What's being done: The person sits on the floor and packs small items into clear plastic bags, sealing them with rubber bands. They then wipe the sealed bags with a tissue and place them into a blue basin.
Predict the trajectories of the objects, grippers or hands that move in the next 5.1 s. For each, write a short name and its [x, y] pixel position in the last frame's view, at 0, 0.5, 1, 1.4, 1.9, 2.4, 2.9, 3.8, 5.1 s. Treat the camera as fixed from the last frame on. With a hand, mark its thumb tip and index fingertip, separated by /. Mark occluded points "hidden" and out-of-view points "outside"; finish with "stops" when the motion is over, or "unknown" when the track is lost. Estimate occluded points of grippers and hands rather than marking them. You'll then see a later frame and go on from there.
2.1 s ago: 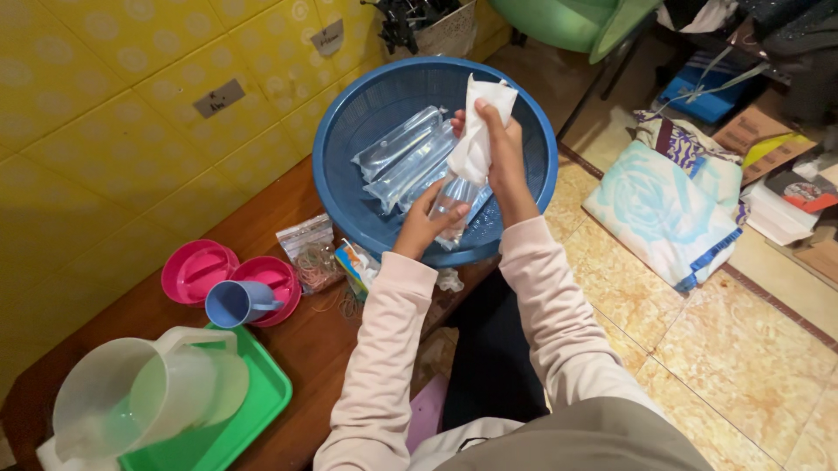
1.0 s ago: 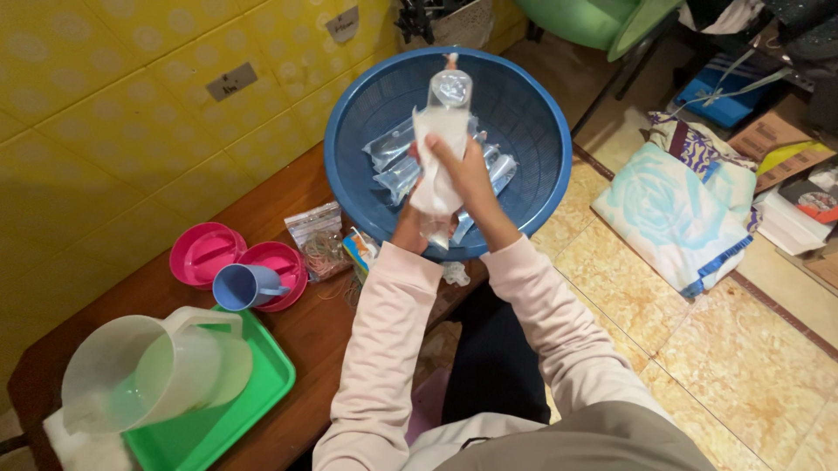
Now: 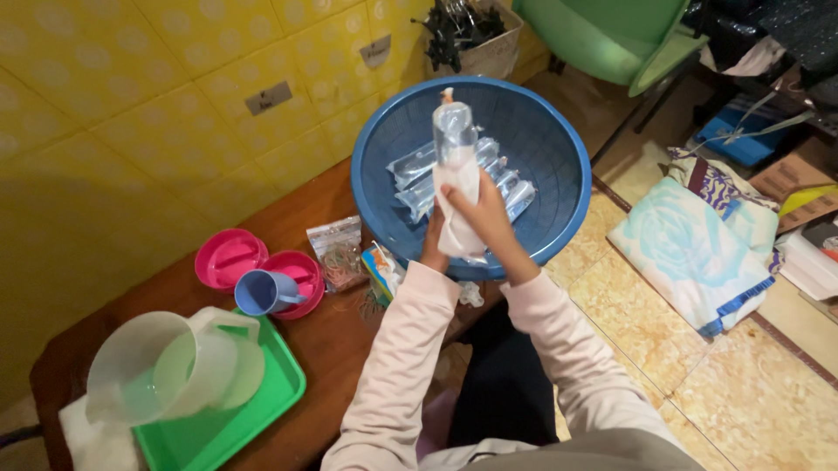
white tissue: [457, 207] [484, 169] [449, 183] [432, 250] [430, 182] [462, 248] [447, 236] [443, 256] [450, 254]
water-filled plastic bag with orange tie: [457, 173] [487, 176] [439, 189] [417, 196] [434, 200] [431, 200] [429, 209] [417, 207] [428, 206]
left hand: [433, 199]/[457, 184] [478, 223]/[465, 191] [447, 190]/[448, 170] [402, 203]/[430, 190] [421, 180]/[444, 162] [429, 198]/[416, 185] [409, 202]/[444, 187] [398, 200]/[424, 174] [416, 202]/[433, 179]
right hand: [447, 187]/[453, 169] [481, 148]/[479, 141] [453, 169]/[445, 167] [425, 247]/[436, 198] [425, 175]/[441, 127] [455, 237]/[462, 190] [446, 272]/[432, 245] [451, 261]/[434, 228] [449, 273]/[436, 236]

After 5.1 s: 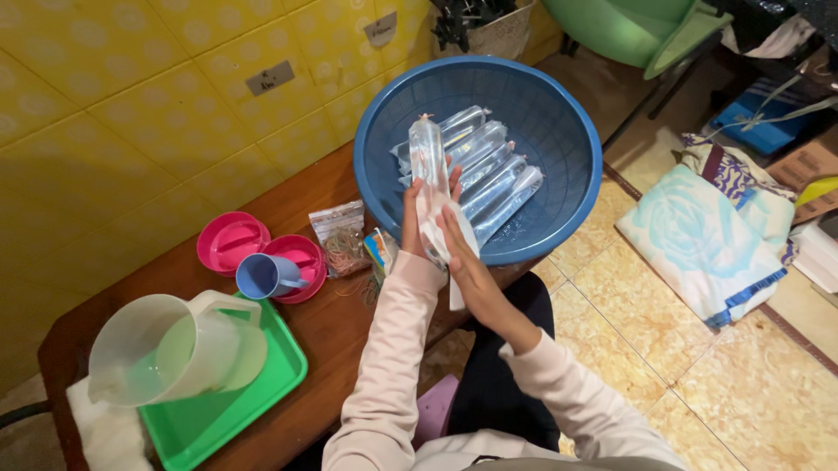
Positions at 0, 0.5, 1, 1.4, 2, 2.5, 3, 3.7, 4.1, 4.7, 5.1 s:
white tissue: [452, 238] [431, 182] [434, 153] [428, 237] [427, 179] [435, 234] [432, 238] [450, 235] [449, 236] [447, 252] [470, 219]
water-filled plastic bag with orange tie: [431, 187] [423, 194] [424, 201] [415, 196] [416, 199] [419, 192] [427, 194] [427, 201] stops
left hand: [417, 183]/[436, 159] [404, 187]/[426, 166] [402, 186]/[428, 167] [394, 186]/[417, 158] [395, 188]/[417, 160] [400, 186]/[428, 160] [413, 183]/[435, 161] [413, 188]/[437, 164] [419, 188]/[434, 162] [422, 169]/[443, 166] [403, 185]/[436, 165]
right hand: [451, 258]/[438, 219] [423, 203]/[410, 174] [412, 176]/[419, 136] [431, 252]/[428, 210] [431, 201]/[425, 165] [428, 264]/[423, 222] [421, 272]/[409, 236] [454, 224]/[446, 177] [452, 221]/[441, 181] [445, 247]/[450, 193] [481, 203]/[466, 190]

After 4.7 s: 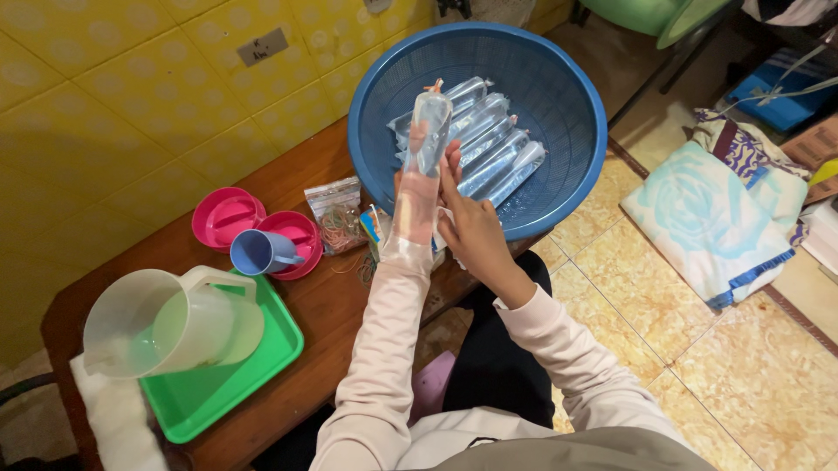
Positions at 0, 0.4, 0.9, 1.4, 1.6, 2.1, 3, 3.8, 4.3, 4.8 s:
white tissue: [443, 225] [467, 191] [417, 159] [429, 125] [436, 142] [459, 202] [481, 187] [528, 91] [533, 99] [530, 76]
water-filled plastic bag with orange tie: [420, 173] [419, 171] [416, 174] [428, 170] [422, 167] [443, 159] [481, 160] [531, 82] [530, 91] [535, 109]
left hand: [418, 138]/[440, 135] [399, 156]/[433, 134] [400, 160]/[427, 139] [412, 156]/[441, 138] [406, 157]/[418, 132] [423, 152]/[440, 132] [460, 148]/[462, 126] [461, 155]/[452, 124] [454, 160]/[440, 127] [478, 154]/[461, 138]
right hand: [441, 219]/[447, 163] [478, 174]/[463, 160] [421, 181]/[415, 152] [434, 148]/[433, 115] [440, 156]/[440, 135] [460, 215]/[461, 185] [473, 183]/[469, 173] [516, 112]/[534, 88] [516, 115]/[532, 101] [536, 79]/[533, 77]

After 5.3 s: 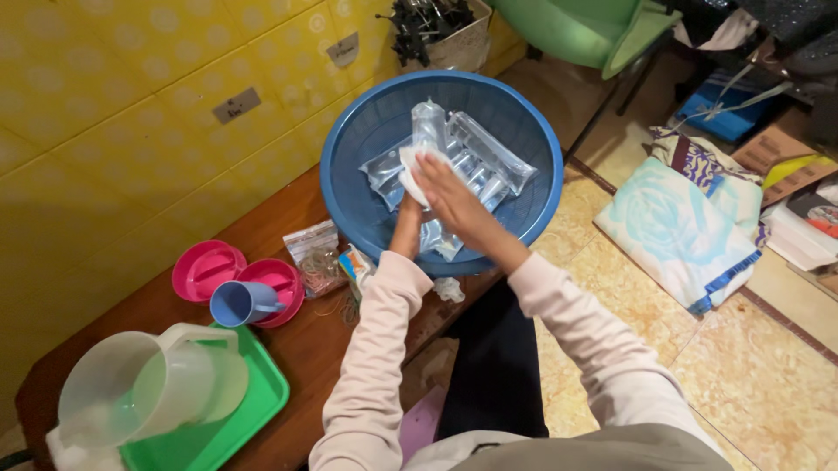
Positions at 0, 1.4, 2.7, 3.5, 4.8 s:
white tissue: [422, 173] [449, 147] [425, 195] [443, 243] [457, 224]
water-filled plastic bag with green tie: [429, 164] [444, 188] [404, 176] [386, 187] [451, 190]
left hand: [412, 181]/[424, 173] [414, 186]/[447, 188] [389, 186]/[411, 170] [387, 189]/[369, 165] [437, 194]/[435, 174]
right hand: [429, 197]/[413, 170] [438, 151]/[432, 157] [419, 213]/[421, 173] [455, 227]/[435, 228] [455, 200]/[441, 207]

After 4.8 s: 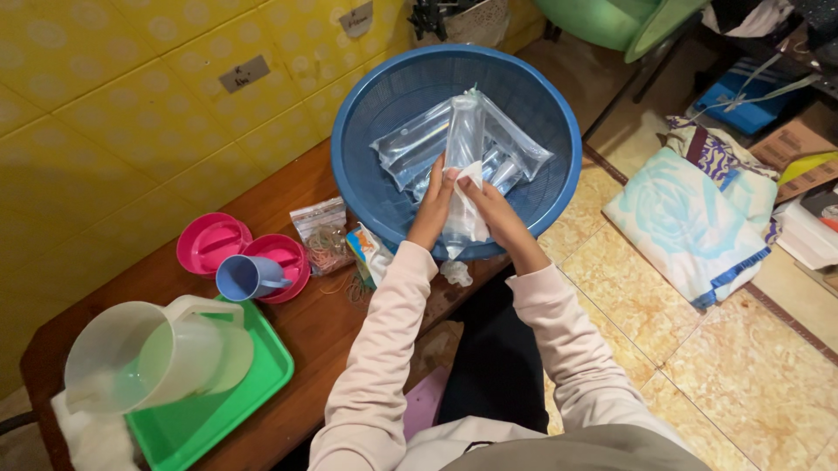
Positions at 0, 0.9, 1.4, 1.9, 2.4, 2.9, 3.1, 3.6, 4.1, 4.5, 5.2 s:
white tissue: [467, 203] [508, 103] [511, 107] [513, 117] [513, 120] [514, 129] [512, 122] [489, 80] [428, 124] [442, 118] [443, 146]
water-filled plastic bag with green tie: [463, 167] [514, 110] [514, 122] [513, 122] [513, 124] [513, 128] stops
water-filled clear plastic bag: [503, 179] [503, 179] [503, 179] [497, 181] [495, 188] [483, 192] [481, 196] [465, 199] [452, 215] stops
left hand: [449, 171]/[447, 150] [466, 192]/[469, 185] [472, 198]/[472, 196] [497, 210]/[483, 189] [488, 226]/[478, 191] [479, 214]/[462, 184] [481, 217]/[464, 190] [465, 210]/[465, 194] [385, 169]/[391, 169] [381, 167]/[386, 169] [381, 170]/[384, 174]
right hand: [467, 178]/[452, 185] [503, 121]/[522, 95] [506, 122]/[516, 108] [508, 135]/[524, 113] [506, 137]/[523, 117] [504, 144]/[521, 126] [505, 134]/[521, 112] [492, 89]/[487, 72] [400, 135]/[405, 111] [432, 135]/[425, 106] [408, 167]/[426, 138]

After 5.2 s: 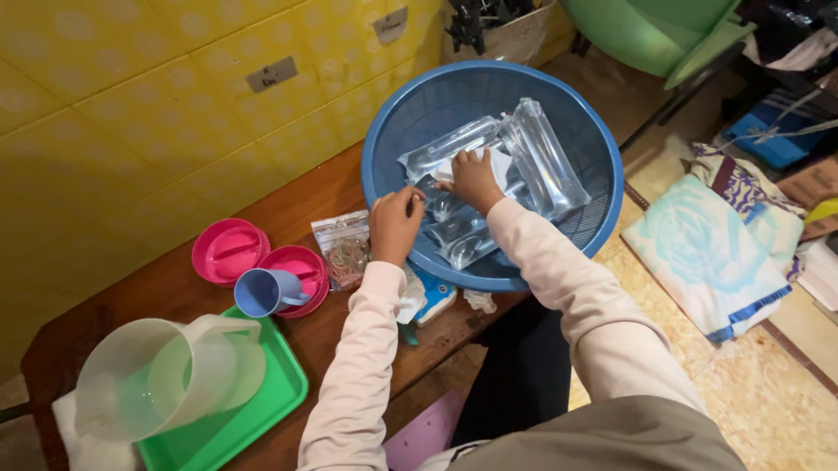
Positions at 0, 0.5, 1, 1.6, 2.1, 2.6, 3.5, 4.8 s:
white tissue: [474, 167] [448, 185] [471, 182] [435, 215] [354, 301] [339, 339] [355, 358] [326, 343]
left hand: [418, 195]/[420, 199] [419, 198]/[422, 202] [421, 200]/[423, 203] [431, 229]/[411, 211] [334, 308]/[343, 301] [328, 344]/[325, 322] [327, 351]/[337, 339] [343, 359]/[330, 334]
right hand: [436, 187]/[457, 159] [439, 182]/[436, 170] [463, 168]/[458, 164] [439, 199]/[435, 190] [345, 282]/[349, 273] [349, 337]/[345, 327] [380, 338]/[366, 340] [355, 339]/[344, 326]

